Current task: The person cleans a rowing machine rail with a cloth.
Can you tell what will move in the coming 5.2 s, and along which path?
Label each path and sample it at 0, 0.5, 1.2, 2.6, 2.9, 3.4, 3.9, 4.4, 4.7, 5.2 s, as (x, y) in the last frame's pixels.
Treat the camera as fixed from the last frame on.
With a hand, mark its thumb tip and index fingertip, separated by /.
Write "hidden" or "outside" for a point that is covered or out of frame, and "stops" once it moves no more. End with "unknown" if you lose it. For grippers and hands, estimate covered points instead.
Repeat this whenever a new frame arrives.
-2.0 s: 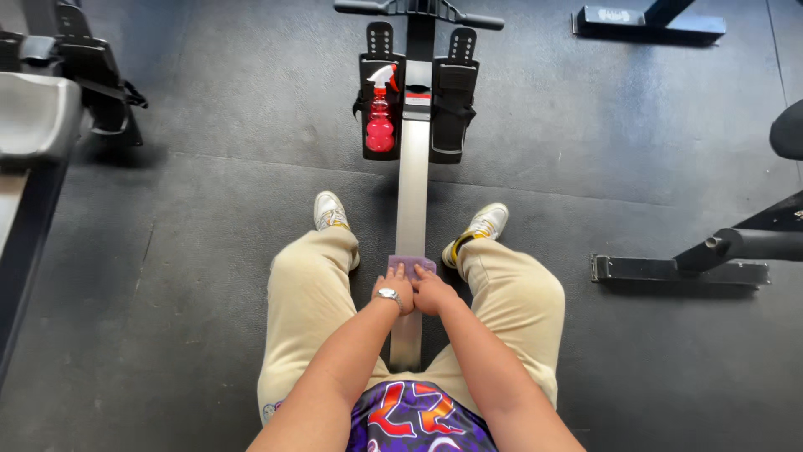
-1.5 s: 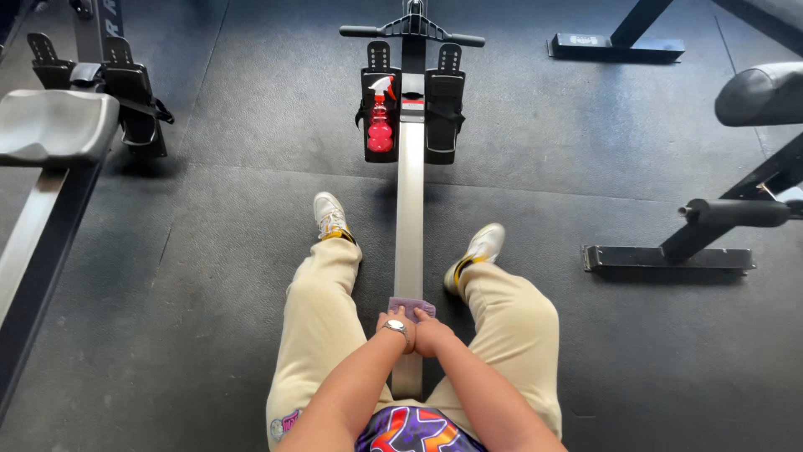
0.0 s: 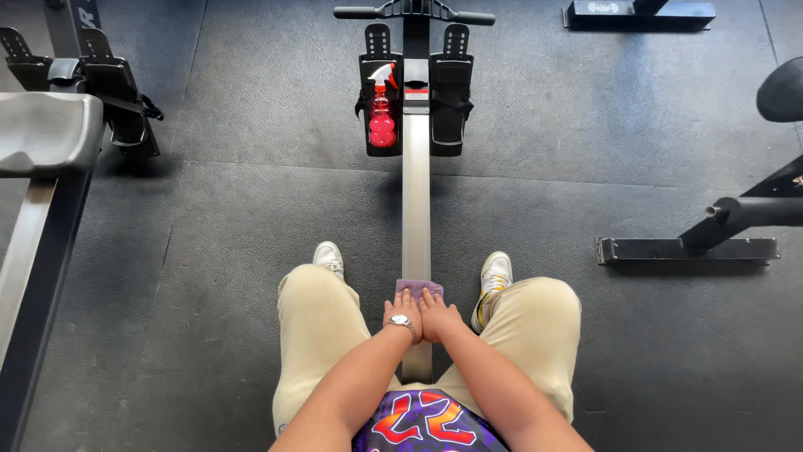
purple cloth: (419, 291) (418, 253) (419, 260) (423, 379) (420, 399) (426, 418) (425, 398) (423, 334) (419, 295) (419, 272)
left hand: (412, 339)/(415, 303) (410, 286)/(415, 266) (415, 280)/(417, 266) (424, 419)/(422, 402) (422, 448)/(420, 426) outside/(426, 420) (424, 450)/(423, 398) (388, 385)/(390, 340) (363, 363)/(365, 323) (429, 244)/(432, 216)
right hand: (429, 337)/(420, 304) (428, 295)/(420, 266) (424, 291)/(418, 268) (416, 415)/(415, 404) (419, 437)/(423, 423) outside/(424, 427) outside/(425, 408) (428, 381)/(424, 341) (428, 343)/(421, 304) (415, 318)/(404, 279)

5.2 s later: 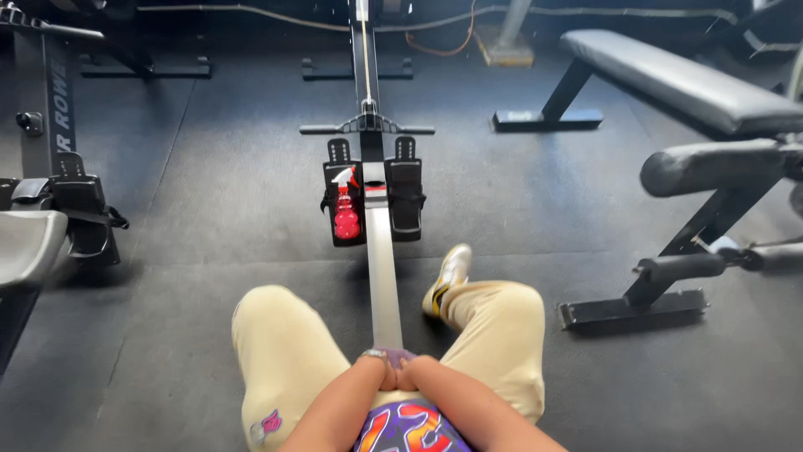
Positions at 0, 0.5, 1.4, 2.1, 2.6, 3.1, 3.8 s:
purple cloth: (394, 358) (389, 308) (380, 235) (382, 249) (387, 292) (395, 363) outside
left hand: (401, 328)/(400, 300) (386, 339)/(386, 319) (396, 253)/(389, 245) (383, 256)/(382, 259) (394, 307)/(388, 304) (411, 382)/(404, 374) outside
right hand: (394, 408)/(379, 367) (399, 344)/(391, 322) (376, 249)/(367, 237) (387, 268)/(387, 256) (387, 313)/(391, 308) (381, 409)/(385, 381) outside

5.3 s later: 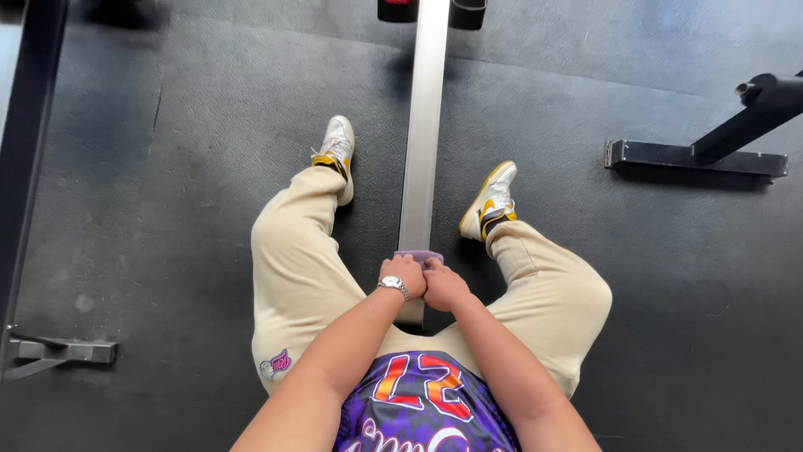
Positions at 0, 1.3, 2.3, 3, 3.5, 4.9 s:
purple cloth: (419, 260) (424, 181) (432, 85) (437, 0) outside (436, 19)
left hand: (427, 278)/(417, 280) (414, 208)/(416, 195) (425, 112)/(425, 99) (433, 24)/(430, 15) outside/(445, 1) (430, 36)/(433, 32)
right hand: (418, 300)/(415, 284) (411, 245)/(422, 201) (421, 138)/(427, 104) (432, 39)/(434, 15) (434, 27)/(438, 11) (431, 53)/(430, 34)

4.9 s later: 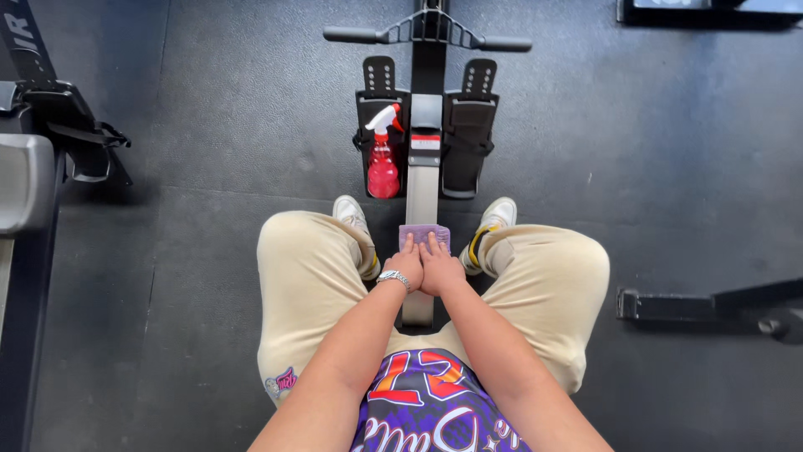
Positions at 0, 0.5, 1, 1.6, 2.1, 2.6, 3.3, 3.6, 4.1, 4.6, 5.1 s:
purple cloth: (424, 240) (419, 344) (417, 428) outside outside outside (418, 420) (421, 377) (422, 321) (425, 257) (428, 219)
left hand: (418, 269)/(421, 248) (418, 381)/(418, 352) outside/(415, 442) outside outside outside outside/(419, 425) (430, 421)/(426, 378) (429, 363)/(426, 325) (416, 300)/(417, 268) (433, 261)/(421, 228)
right hand: (419, 283)/(419, 249) (409, 401)/(416, 349) outside/(410, 435) outside outside outside outside/(419, 432) (420, 441)/(422, 386) (420, 381)/(423, 329) (428, 313)/(427, 265) (424, 273)/(427, 228)

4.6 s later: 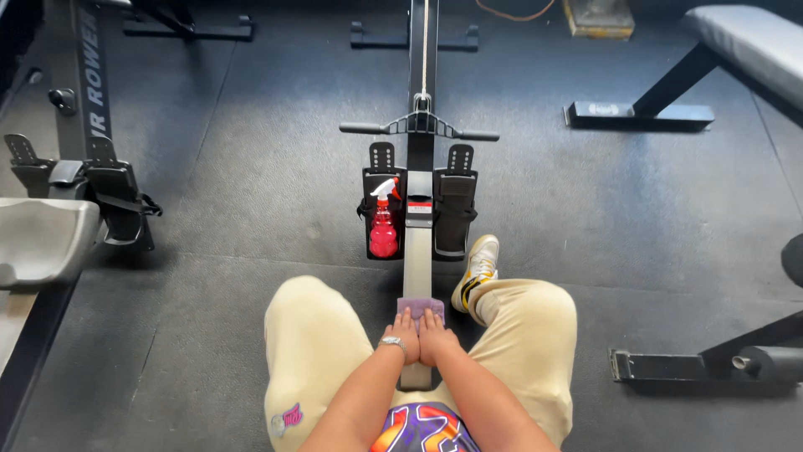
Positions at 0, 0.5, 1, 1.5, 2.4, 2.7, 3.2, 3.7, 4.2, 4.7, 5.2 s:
purple cloth: (420, 311) (422, 277) (425, 252) (425, 240) (430, 358) (427, 411) outside outside outside outside outside
left hand: (413, 352)/(413, 324) (427, 313)/(416, 286) (430, 291)/(420, 259) (431, 273)/(420, 249) (428, 395)/(420, 381) (422, 439)/(415, 435) outside outside outside outside outside
right hand: (424, 364)/(422, 320) (420, 325)/(421, 287) (424, 297)/(424, 262) (424, 274)/(425, 248) (425, 374)/(430, 358) (426, 445)/(425, 418) outside outside outside outside outside

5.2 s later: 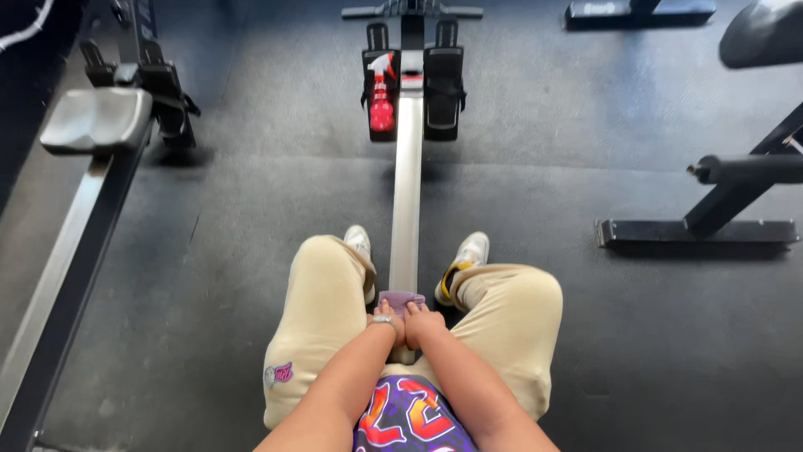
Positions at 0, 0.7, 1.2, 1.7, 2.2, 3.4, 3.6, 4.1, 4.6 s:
purple cloth: (401, 303) (405, 289) (404, 300) (406, 310) (406, 310) (408, 215) (413, 211) (437, 232) (441, 235)
left hand: (400, 332)/(395, 313) (396, 317)/(400, 294) (398, 340)/(405, 323) (400, 334)/(395, 326) (415, 320)/(408, 321) (401, 217)/(407, 218) (417, 215)/(427, 206) (407, 251)/(437, 207) (357, 216)/(397, 207)
right hand: (415, 342)/(408, 318) (404, 323)/(404, 300) (405, 332)/(410, 320) (409, 343)/(426, 332) (403, 323)/(421, 306) (402, 248)/(431, 210) (416, 237)/(427, 197) (470, 235)/(476, 192) (504, 217)/(503, 195)

